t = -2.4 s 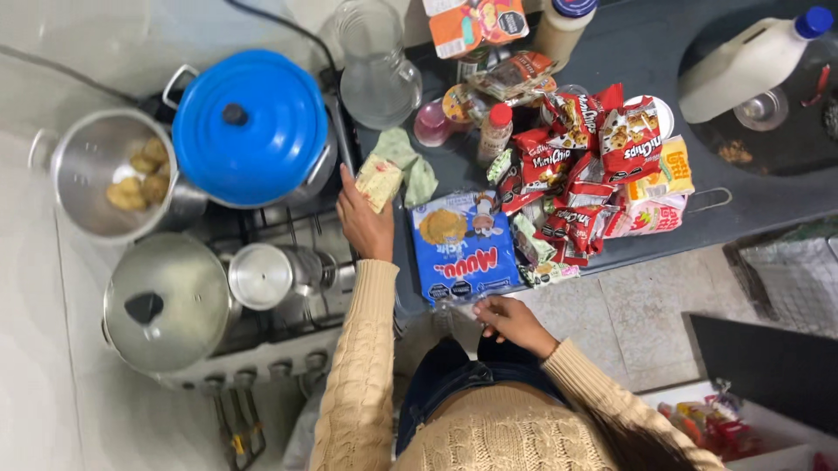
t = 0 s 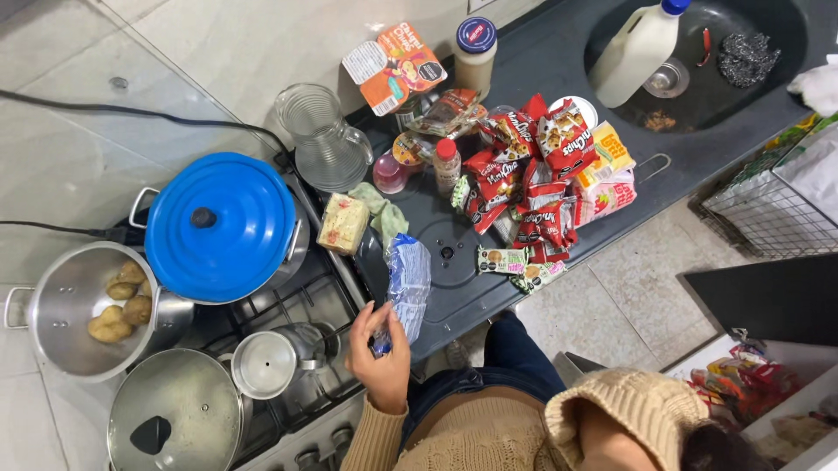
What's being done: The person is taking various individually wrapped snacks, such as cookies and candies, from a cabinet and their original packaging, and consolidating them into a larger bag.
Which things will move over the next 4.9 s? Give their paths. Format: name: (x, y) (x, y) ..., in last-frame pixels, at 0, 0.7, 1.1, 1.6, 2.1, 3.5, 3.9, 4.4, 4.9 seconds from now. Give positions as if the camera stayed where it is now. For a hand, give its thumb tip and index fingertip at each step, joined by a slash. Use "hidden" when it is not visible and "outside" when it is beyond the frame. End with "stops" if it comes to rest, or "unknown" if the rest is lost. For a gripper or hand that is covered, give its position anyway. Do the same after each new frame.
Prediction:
blue Muuu cookie multipack wrapper: (406, 288) (410, 289) (413, 285) (403, 292) (423, 328) (402, 306) (399, 303) (430, 283) (426, 289)
left hand: (390, 313)/(372, 304) (397, 317)/(377, 300) (409, 320)/(389, 296) (400, 299)/(383, 268) (407, 330)/(395, 294) (359, 325)/(321, 300) (356, 325)/(306, 304) (378, 283)/(365, 261) (377, 293)/(368, 270)

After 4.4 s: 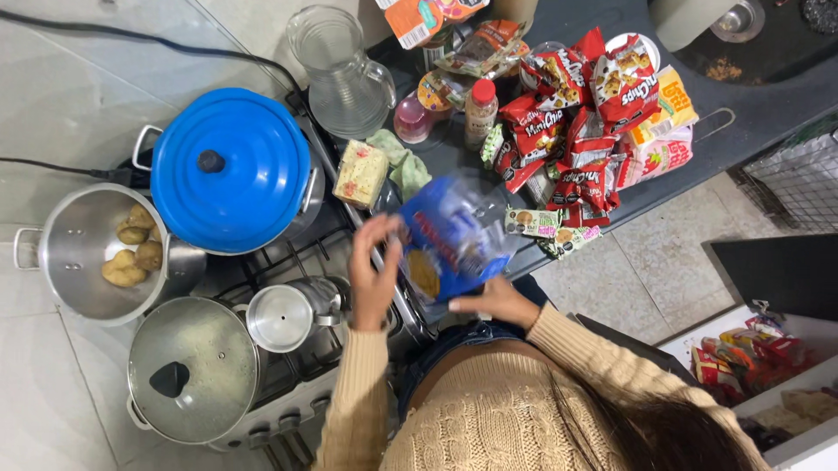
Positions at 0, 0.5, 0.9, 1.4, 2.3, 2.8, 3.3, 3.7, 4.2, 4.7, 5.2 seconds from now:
blue Muuu cookie multipack wrapper: (452, 241) (446, 246) (453, 247) (454, 247) (457, 251) (458, 251) (452, 259) (454, 258) (457, 261) (457, 261) (457, 268)
left hand: (397, 239)/(383, 214) (394, 248)/(386, 223) (396, 280)/(373, 258) (420, 302)/(387, 269) (422, 314)/(389, 279) (437, 315)/(394, 284) (438, 311)/(390, 277) (443, 314)/(394, 269) (439, 312)/(394, 270) (434, 305)/(403, 268) (437, 307)/(387, 272)
right hand: (450, 314)/(453, 271) (470, 279)/(464, 263) (492, 242)/(475, 254) (460, 289)/(483, 260) (483, 311)/(497, 265) (486, 299)/(492, 274) (493, 302)/(492, 274) (479, 296)/(487, 273) (482, 307)/(488, 281) (486, 304)/(485, 279) (495, 321)/(498, 294)

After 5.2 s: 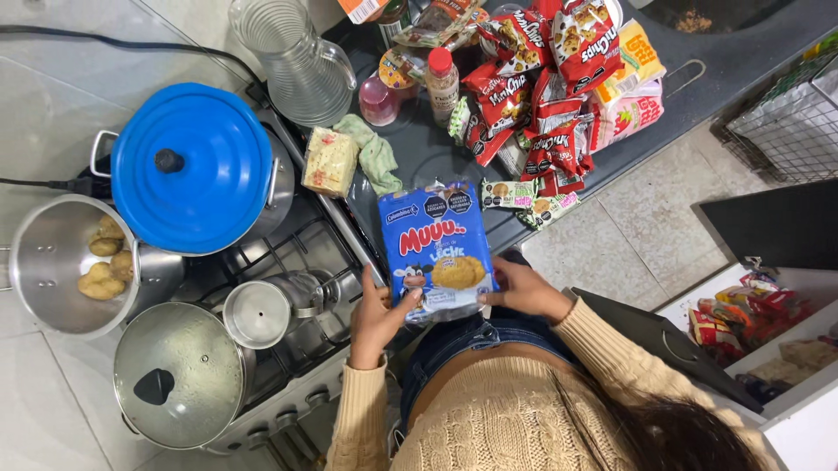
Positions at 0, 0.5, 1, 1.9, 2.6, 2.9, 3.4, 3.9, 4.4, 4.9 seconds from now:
blue Muuu cookie multipack wrapper: (436, 251) (440, 262) (434, 254) (424, 241) (421, 230) (417, 233) (415, 237) stops
bunch of small blue cookie packets: hidden hidden hidden (404, 198) (396, 204) (389, 230) (412, 227) (421, 227) (417, 233) (416, 235)
left hand: (419, 293)/(366, 263) (382, 208)/(374, 182) (396, 197)/(386, 172) (346, 196)/(339, 185) (404, 265)/(373, 241) (370, 273)/(344, 254) (355, 277)/(338, 258) (366, 282)/(361, 254) (429, 306)/(412, 274) (417, 311)/(407, 290)
right hand: (478, 301)/(480, 274) (411, 200)/(414, 171) (409, 202)/(411, 199) (474, 203)/(481, 202) (431, 261)/(418, 256) (441, 264)/(427, 262) (465, 262)/(462, 259) (471, 269)/(481, 259) (462, 265)/(475, 256) (473, 260)/(476, 256)

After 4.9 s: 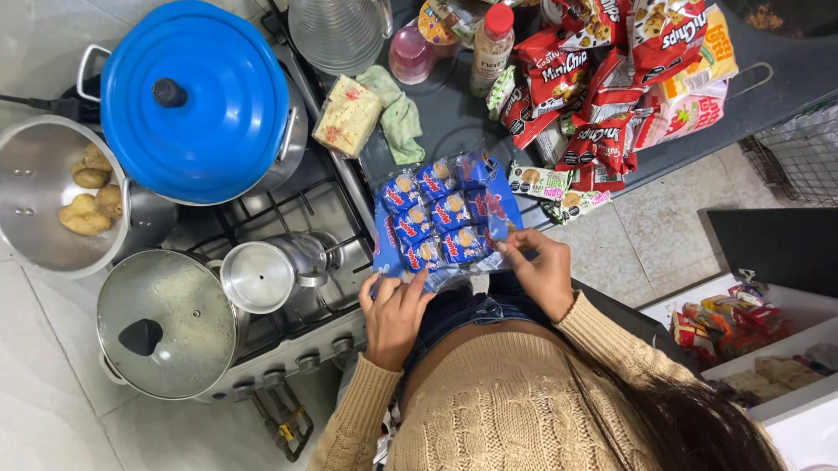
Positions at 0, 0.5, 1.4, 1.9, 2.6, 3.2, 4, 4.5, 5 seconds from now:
blue Muuu cookie multipack wrapper: (443, 220) (446, 224) (452, 221) (449, 226) (447, 217) (434, 191) (475, 151) (433, 174) (390, 187)
bunch of small blue cookie packets: (443, 213) (450, 216) (451, 214) (445, 219) (441, 201) (423, 173) (497, 161) (464, 149) (464, 149)
left hand: (433, 294)/(425, 271) (435, 310)/(419, 282) (447, 299)/(437, 285) (425, 293)/(381, 257) (414, 260)/(363, 222) (396, 207)/(366, 180) (467, 169)/(432, 123) (444, 203)/(388, 148) (397, 237)/(343, 179)
right hand: (497, 248)/(502, 245) (517, 246)/(529, 238) (507, 246)/(509, 236) (490, 260)/(520, 221) (497, 263)/(488, 229) (462, 255)/(456, 236) (462, 216)/(442, 219) (432, 229)/(416, 242) (427, 200)/(392, 223)

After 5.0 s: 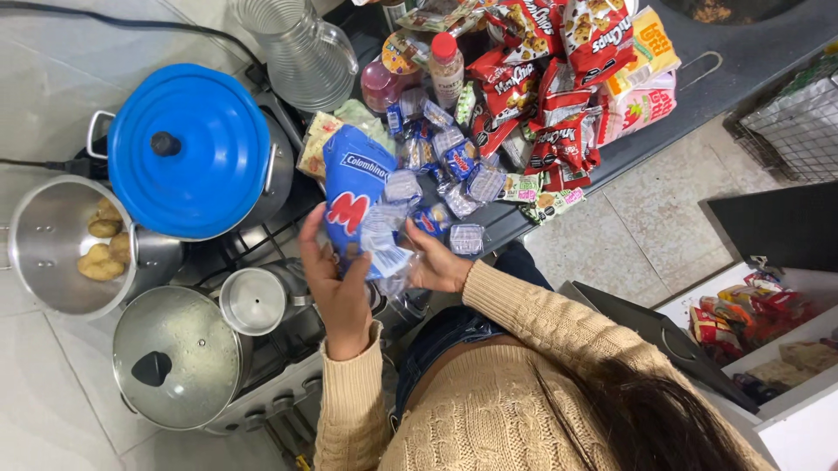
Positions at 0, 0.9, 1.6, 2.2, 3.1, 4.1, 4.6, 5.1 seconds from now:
blue Muuu cookie multipack wrapper: (365, 209) (334, 285) (329, 325) outside outside outside outside hidden
left hand: (369, 252)/(314, 205) (284, 280)/(269, 263) (252, 355)/(242, 326) (397, 433)/(368, 426) outside outside outside outside/(402, 459)
right hand: (406, 218)/(378, 244) (389, 233)/(408, 239) (421, 322)/(413, 297) (440, 432)/(386, 405) outside outside outside (461, 464)/(444, 443)

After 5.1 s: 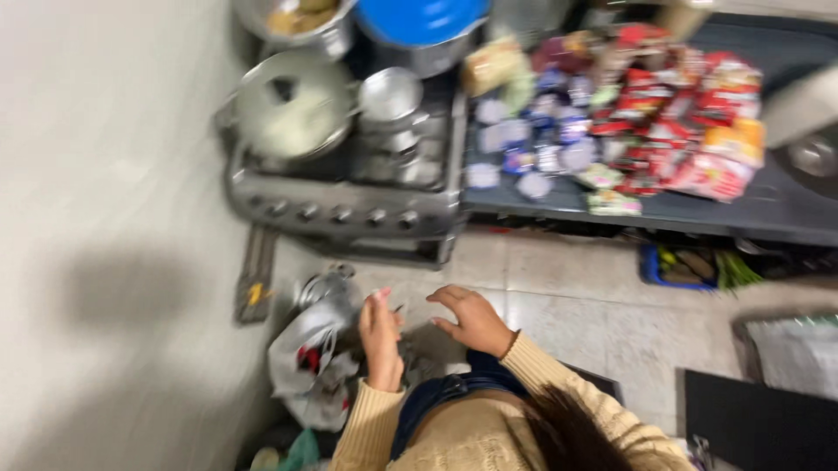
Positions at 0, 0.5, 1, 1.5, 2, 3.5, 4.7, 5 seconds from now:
red MiniChips bag: (727, 89) (727, 89) (727, 89) (729, 91) (681, 88) (617, 134) (580, 137) (586, 139)
red MiniChips bag: (688, 68) (688, 68) (688, 68) (688, 68) (688, 68) (645, 93) (586, 111) (589, 114)
red MiniChips bag: (675, 130) (675, 130) (675, 130) (675, 130) (675, 130) (675, 130) (675, 124) (687, 83)
left hand: (376, 294)/(388, 291) (512, 232)/(535, 253) (608, 176)/(625, 201) (640, 107)/(649, 120) (662, 72)/(679, 46) (609, 80)/(626, 87) (579, 105)/(589, 110) (593, 118)/(593, 120)
right hand: (432, 321)/(428, 301) (553, 279)/(550, 265) (659, 249)/(662, 234) (698, 96)/(751, 59) (667, 88)/(716, 49) (677, 36)/(674, 39) (693, 103)/(701, 86) (720, 59)/(728, 62)

